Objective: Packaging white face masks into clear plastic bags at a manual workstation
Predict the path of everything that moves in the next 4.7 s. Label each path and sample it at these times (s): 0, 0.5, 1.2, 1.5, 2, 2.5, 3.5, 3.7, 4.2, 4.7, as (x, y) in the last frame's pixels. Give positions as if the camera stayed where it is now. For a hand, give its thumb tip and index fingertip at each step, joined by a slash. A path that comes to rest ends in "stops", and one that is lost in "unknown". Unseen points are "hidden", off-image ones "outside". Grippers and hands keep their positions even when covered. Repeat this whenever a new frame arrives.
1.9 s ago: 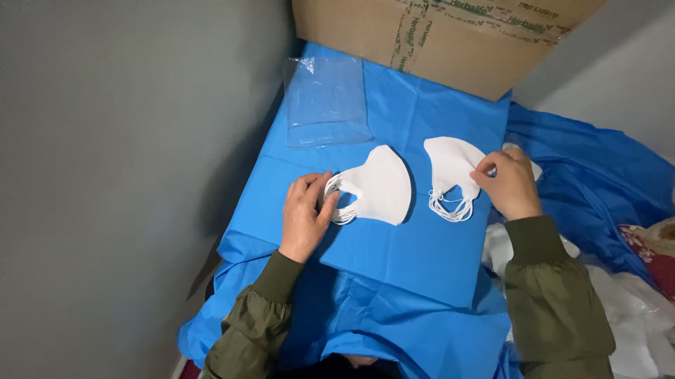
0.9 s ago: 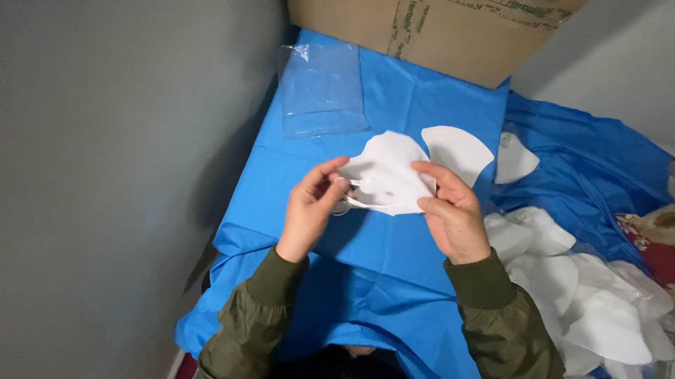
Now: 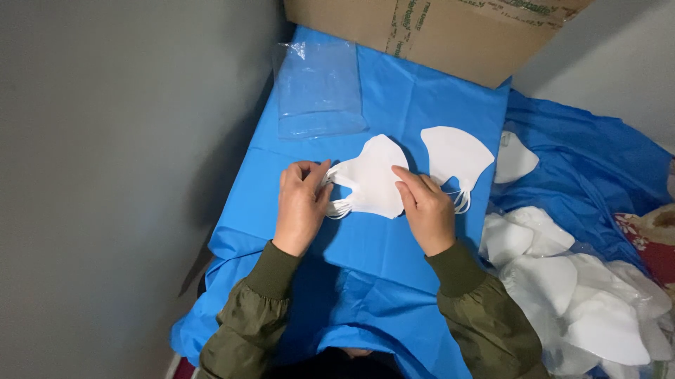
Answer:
white face mask: (458, 153) (458, 153) (454, 157) (456, 154) (453, 161) (412, 178) (376, 178) stops
left hand: (327, 187)/(327, 162) (332, 187)/(318, 161) (323, 182)/(315, 161) (323, 183)/(318, 162) (323, 182)/(318, 161) (377, 213)/(351, 155) (329, 186)/(326, 165) stops
right hand: (399, 184)/(395, 167) (447, 165)/(451, 147) (466, 167)/(481, 153) (466, 163)/(481, 135) (484, 151)/(485, 148) (450, 180)/(452, 153) (403, 194)/(391, 177) (447, 171)/(446, 152) (462, 166)/(480, 143) (464, 167)/(480, 141)

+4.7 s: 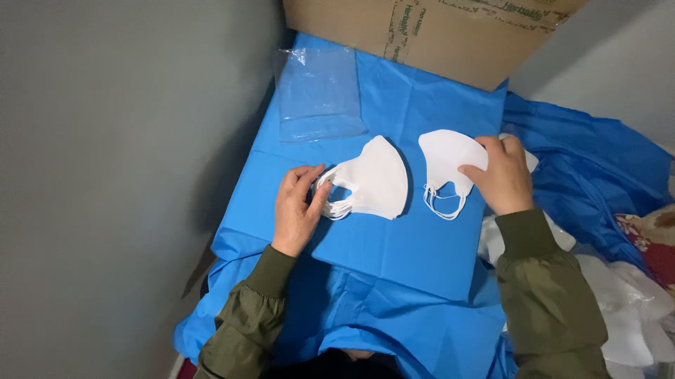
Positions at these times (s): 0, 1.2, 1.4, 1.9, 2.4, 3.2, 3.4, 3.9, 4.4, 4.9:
white face mask: (451, 156) (392, 167) (380, 172) (373, 177) (376, 178) (376, 178) (376, 178) hidden hidden hidden
white face mask: hidden (452, 158) (452, 158) (452, 158) (452, 158) (446, 163) (448, 179) (373, 183) (384, 174) (378, 177)
left hand: (328, 183)/(323, 166) (331, 181)/(326, 153) (325, 175)/(326, 154) (325, 189)/(328, 166) (330, 184)/(319, 162) (328, 185)/(319, 162) (343, 194)/(329, 162) (336, 180)/(329, 148) (334, 173)/(331, 150) (328, 186)/(323, 168)
right hand: (463, 167)/(479, 141) (423, 182)/(434, 146) (411, 186)/(411, 162) (401, 193)/(391, 178) (470, 157)/(476, 137) (459, 163)/(468, 158) (460, 175)/(463, 144) (413, 192)/(403, 178) (411, 182)/(412, 162) (403, 181)/(402, 164)

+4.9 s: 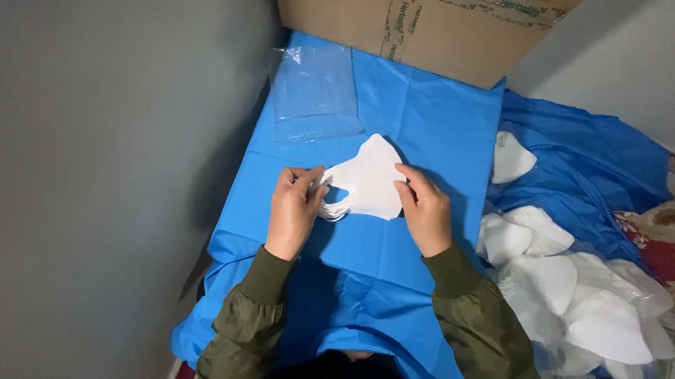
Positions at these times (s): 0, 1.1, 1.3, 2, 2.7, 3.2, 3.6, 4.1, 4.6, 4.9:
stack of white face masks: (371, 181) (375, 179) (375, 179) (375, 201) (374, 202) (376, 202) (378, 204) (380, 207) (375, 202) (376, 202)
left hand: (323, 187)/(318, 169) (372, 182)/(353, 161) (368, 183)/(353, 147) (368, 221)/(357, 196) (373, 220)/(355, 196) (376, 225)/(358, 193) (382, 227)/(363, 193) (374, 209)/(363, 199) (374, 224)/(354, 191) (328, 232)/(326, 203)
right hand: (399, 181)/(398, 164) (385, 197)/(406, 166) (386, 197)/(413, 162) (385, 217)/(398, 169) (389, 220)/(396, 177) (384, 223)/(402, 175) (392, 224)/(410, 176) (385, 229)/(400, 177) (384, 218)/(395, 171) (395, 204)/(407, 163)

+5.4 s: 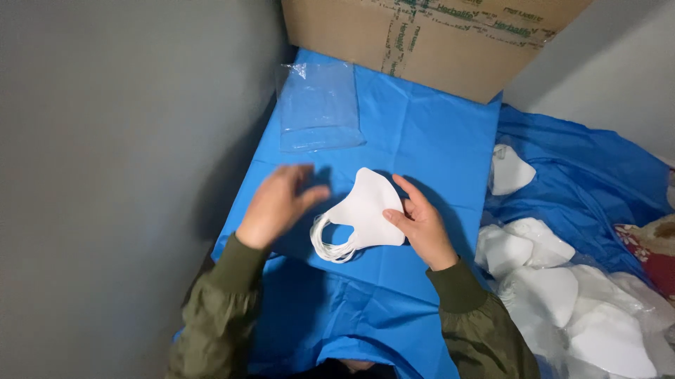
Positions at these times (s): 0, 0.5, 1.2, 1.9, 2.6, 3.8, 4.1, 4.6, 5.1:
stack of white face masks: (369, 211) (369, 211) (356, 209) (356, 209) (358, 202) (344, 192) (345, 189) (339, 181) (333, 153)
clear plastic bag: (320, 106) (320, 105) (353, 143) (362, 137) (365, 149) (348, 151) (347, 151) (340, 154) (330, 156)
left hand: (331, 193)/(312, 173) (294, 129)/(302, 112) (328, 178)/(332, 172) (334, 164)/(339, 156) (336, 185)/(313, 149) (328, 180)/(332, 189) (316, 190)/(317, 196) (315, 197)/(317, 186) (333, 210)/(331, 192)
right hand: (387, 215)/(396, 178) (389, 216)/(397, 183) (373, 209)/(377, 170) (371, 206)/(358, 192) (376, 201)/(368, 185) (374, 214)/(347, 182) (385, 196)/(354, 175) (374, 181)/(336, 166) (348, 163)/(327, 142)

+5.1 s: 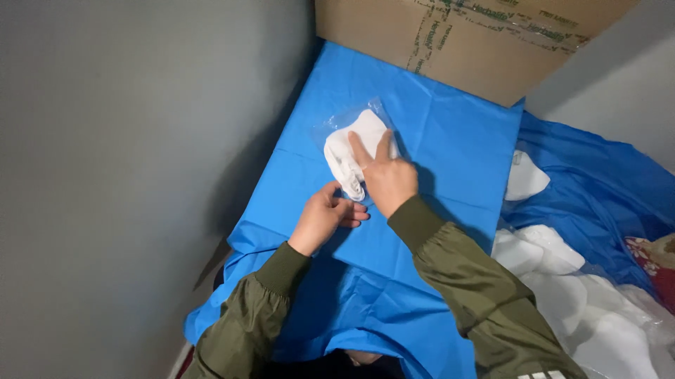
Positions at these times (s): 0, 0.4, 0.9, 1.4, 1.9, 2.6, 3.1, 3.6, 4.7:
stack of white face masks: (356, 147) (358, 146) (359, 148) (361, 157) (367, 165) (367, 164) (363, 166) (365, 177) (543, 185)
clear plastic bag: (354, 149) (357, 152) (357, 155) (360, 162) (365, 171) (365, 167) (362, 164) (363, 177) (542, 182)
left hand: (351, 203)/(349, 186) (340, 204)/(335, 177) (355, 194)/(345, 151) (337, 187)/(345, 175) (352, 202)/(353, 196) (353, 215)/(346, 205) (334, 189)/(321, 188) (358, 198)/(352, 187) (375, 228)/(379, 218)
right hand: (370, 158)/(352, 135) (379, 172)/(368, 144) (372, 198)/(364, 172) (380, 231)/(374, 209) (408, 231)/(384, 205) (398, 188)/(397, 189) (389, 182)/(392, 187) (396, 187)/(403, 179) (518, 260)/(548, 252)

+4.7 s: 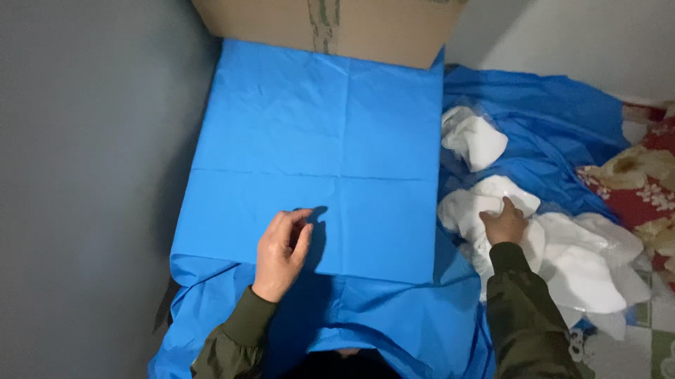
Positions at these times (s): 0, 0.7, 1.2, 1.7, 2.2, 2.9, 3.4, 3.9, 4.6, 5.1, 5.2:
stack of white face masks: (498, 223) (479, 214) (504, 199) (376, 196) (338, 201) (364, 199) (388, 149) (394, 145) (392, 139) stops
clear plastic bag: (498, 223) (479, 214) (504, 193) (373, 193) (330, 132) (223, 108) stops
white face mask: hidden hidden hidden hidden hidden hidden hidden (401, 133) (333, 182) stops
left hand: (310, 224)/(310, 212) (307, 229)/(310, 219) (313, 225)/(317, 215) (338, 184)/(338, 173) (282, 151)/(285, 146) (275, 194)/(265, 170) (275, 196)/(258, 170) (299, 212)/(297, 192) (308, 206)/(273, 163) (307, 204)/(279, 152) (316, 206)/(300, 152)
right hand: (478, 211)/(505, 196) (464, 213)/(478, 216) (527, 207)/(543, 175) (381, 195)/(397, 160) (341, 208)/(352, 170) (380, 202)/(398, 162) (404, 146)/(423, 122) (415, 140)/(429, 117) (368, 195)/(363, 179) (362, 193)/(358, 166) (367, 193)/(365, 163)

